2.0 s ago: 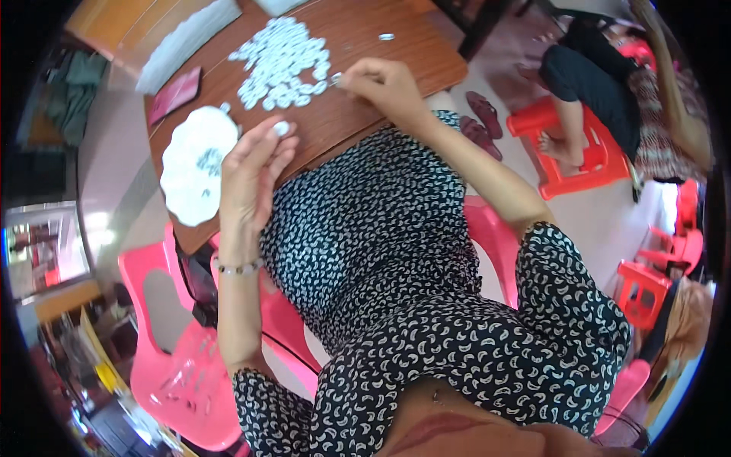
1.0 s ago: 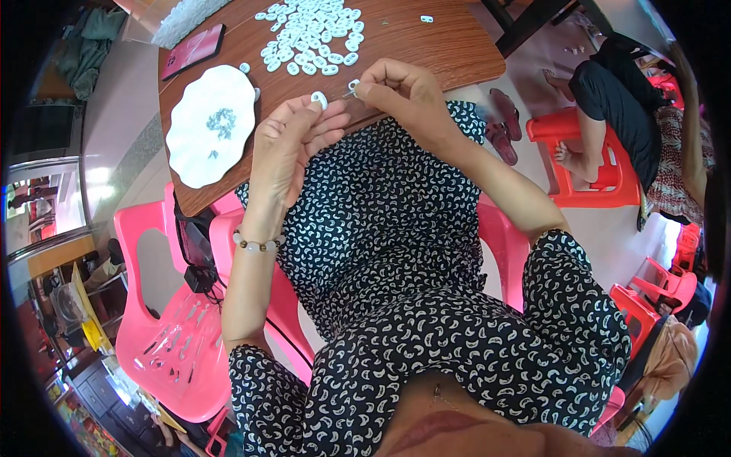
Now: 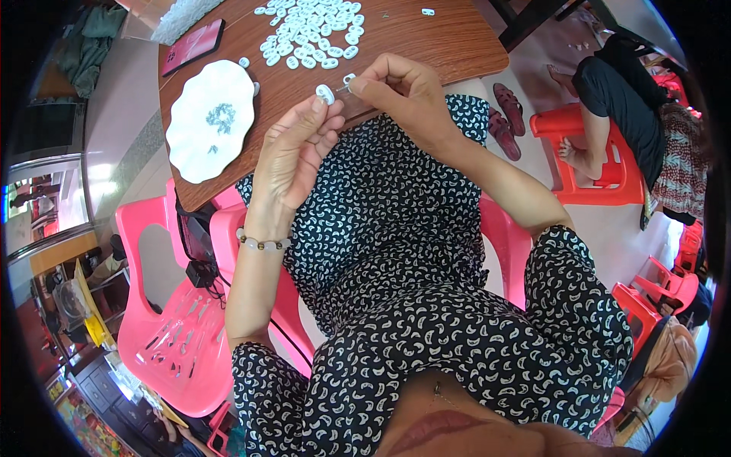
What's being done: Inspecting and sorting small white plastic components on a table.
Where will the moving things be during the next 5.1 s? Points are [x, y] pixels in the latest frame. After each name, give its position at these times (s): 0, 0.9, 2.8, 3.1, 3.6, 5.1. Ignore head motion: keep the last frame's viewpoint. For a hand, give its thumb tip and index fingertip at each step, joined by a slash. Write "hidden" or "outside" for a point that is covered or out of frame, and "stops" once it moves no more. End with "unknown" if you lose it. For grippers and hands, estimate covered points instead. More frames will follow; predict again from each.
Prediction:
white oval plastic shell: [326, 94] [329, 97] [348, 102] [343, 103] [343, 107] [355, 109]
small white plastic insert: [349, 81] [344, 88] [360, 102] [356, 104] [353, 106] [365, 111]
left hand: [315, 105]/[327, 99] [323, 108]/[333, 101] [334, 106]/[352, 107] [333, 107]/[345, 105] [334, 109]/[346, 108] [338, 113]/[357, 117]
right hand: [356, 86]/[358, 91] [351, 93]/[355, 98] [367, 106]/[335, 91] [365, 98]/[359, 109] [357, 111]/[360, 117] [369, 120]/[337, 105]

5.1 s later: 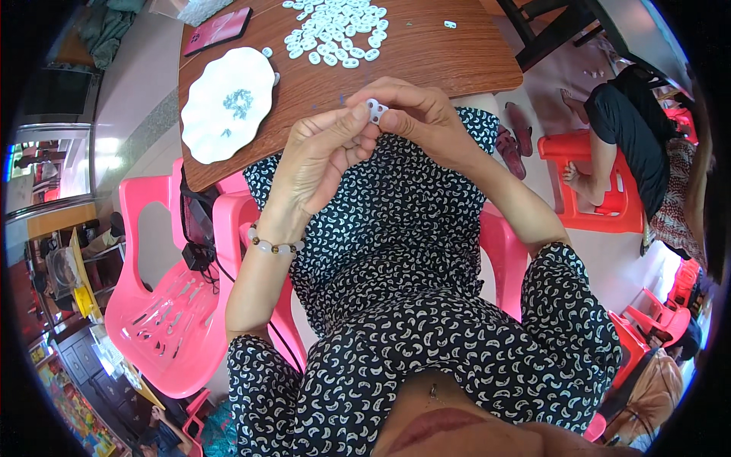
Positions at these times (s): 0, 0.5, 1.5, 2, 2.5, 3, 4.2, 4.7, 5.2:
white oval plastic shell: [372, 109] [372, 114] [374, 119] [367, 106] [365, 108] [363, 112] [353, 93] hidden hidden
small white plastic insert: [382, 112] [381, 117] [379, 121] [374, 109] [372, 111] [369, 113] [357, 94] hidden hidden
left hand: [355, 110]/[373, 117] [354, 113]/[371, 115] [355, 119]/[373, 120] [351, 103]/[370, 115] [350, 106]/[365, 116] [346, 109]/[361, 120] [348, 93]/[362, 107] [319, 93]/[329, 107] [325, 95]/[336, 111]
right hand: [384, 120]/[355, 103] [381, 127]/[348, 106] [377, 128]/[352, 114] [384, 102]/[345, 96] [379, 98]/[343, 100] [379, 103]/[343, 104] [364, 92]/[360, 89] outside [309, 0]/outside

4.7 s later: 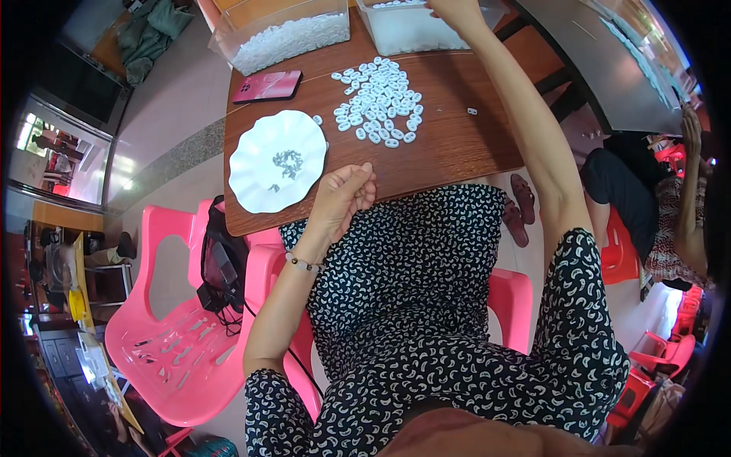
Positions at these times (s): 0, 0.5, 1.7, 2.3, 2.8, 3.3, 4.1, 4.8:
small white plastic insert: hidden hidden [390, 112] [404, 140] hidden hidden hidden [338, 176]
tiny metal spring: hidden hidden hidden hidden hidden [288, 155] [308, 164] [316, 169]
left hand: [365, 165]/[371, 179] [371, 168]/[378, 183] [377, 178]/[383, 180] [259, 185]/[254, 183] [272, 172]/[268, 173] [285, 157]/[292, 169] [303, 164]/[309, 168] [312, 173]/[314, 173]
right hand: outside [357, 76]/[356, 73] [396, 108]/[393, 107] [412, 143]/[406, 135] [402, 153]/[401, 147] [335, 154]/[329, 148] [314, 162]/[316, 167] [332, 168]/[333, 173]

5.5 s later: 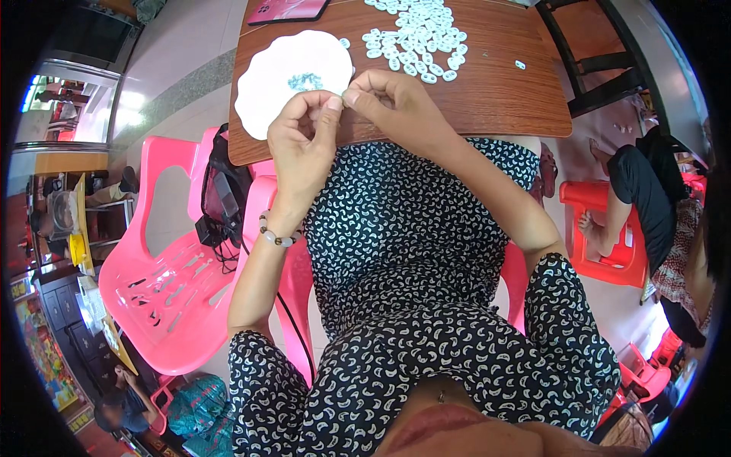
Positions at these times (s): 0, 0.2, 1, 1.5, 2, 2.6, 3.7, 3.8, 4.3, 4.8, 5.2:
small white plastic insert: [364, 103] [364, 102] [433, 114] [434, 119] [431, 121] [428, 124] stops
tiny metal spring: [342, 97] [342, 97] [411, 113] [416, 118] [414, 119] [414, 124] stops
left hand: [336, 102]/[337, 102] [335, 100]/[340, 101] [404, 112]/[408, 116] [409, 117]/[412, 121] [407, 119]/[412, 123] [410, 123]/[412, 126] stops
right hand: [350, 95]/[349, 105] [364, 91]/[353, 99] [438, 110]/[428, 114] [433, 118]/[434, 124] [432, 120]/[433, 127] stops

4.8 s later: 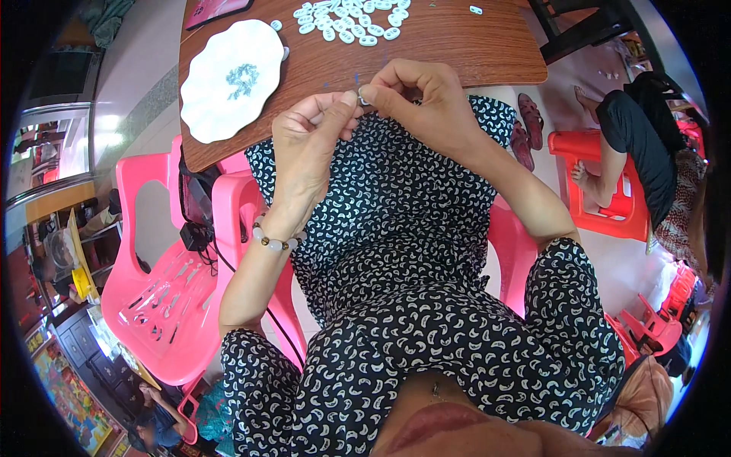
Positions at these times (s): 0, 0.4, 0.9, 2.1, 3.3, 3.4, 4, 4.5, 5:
small white plastic insert: [363, 97] [363, 98] [373, 91] [462, 11] stops
tiny metal spring: [358, 96] [357, 97] [356, 96] [338, 83] [341, 90] [341, 90] [342, 88] [340, 86] [336, 84]
small white plastic insert: hidden hidden hidden hidden hidden hidden hidden outside [378, 54]
left hand: [351, 98]/[356, 100] [348, 98]/[354, 101] [347, 97]/[354, 101] [326, 83]/[335, 88] [330, 87]/[340, 97] [330, 87]/[339, 97] [331, 87]/[340, 96] [329, 85]/[339, 92] [325, 84]/[336, 88]
right hand: [370, 93]/[375, 98] [370, 94]/[373, 99] [379, 84]/[385, 90] outside [318, 1]/outside [319, 2]/outside [316, 9]/[315, 2] outside [374, 58]/[371, 56]

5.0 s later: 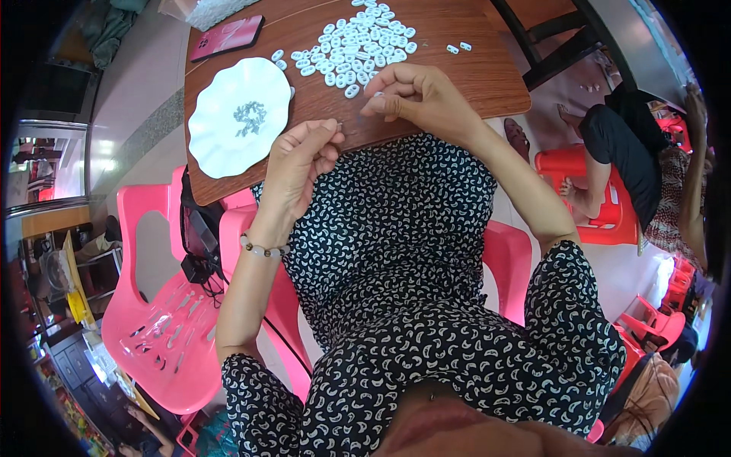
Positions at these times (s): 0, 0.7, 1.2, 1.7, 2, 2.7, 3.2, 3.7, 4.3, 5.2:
tiny metal spring: [340, 123] [344, 129] [348, 130] [352, 130] [353, 132] [354, 135] stops
small white plastic insert: [378, 96] [350, 131] [355, 123] [357, 119] [359, 120] [359, 128] [368, 131] [364, 134] stops
left hand: [330, 124]/[339, 127] [333, 130]/[344, 129] [337, 131]/[350, 132] [343, 133]/[355, 133] [342, 131]/[354, 132] [343, 136]/[357, 135] [346, 136]/[357, 137] [350, 139]/[358, 141] stops
right hand: [375, 100]/[372, 98] [358, 136]/[357, 128] [363, 129]/[355, 118] [362, 124]/[361, 120] [363, 125]/[363, 116] [370, 132]/[373, 126] [377, 128]/[375, 127] [373, 136]/[375, 131] stops

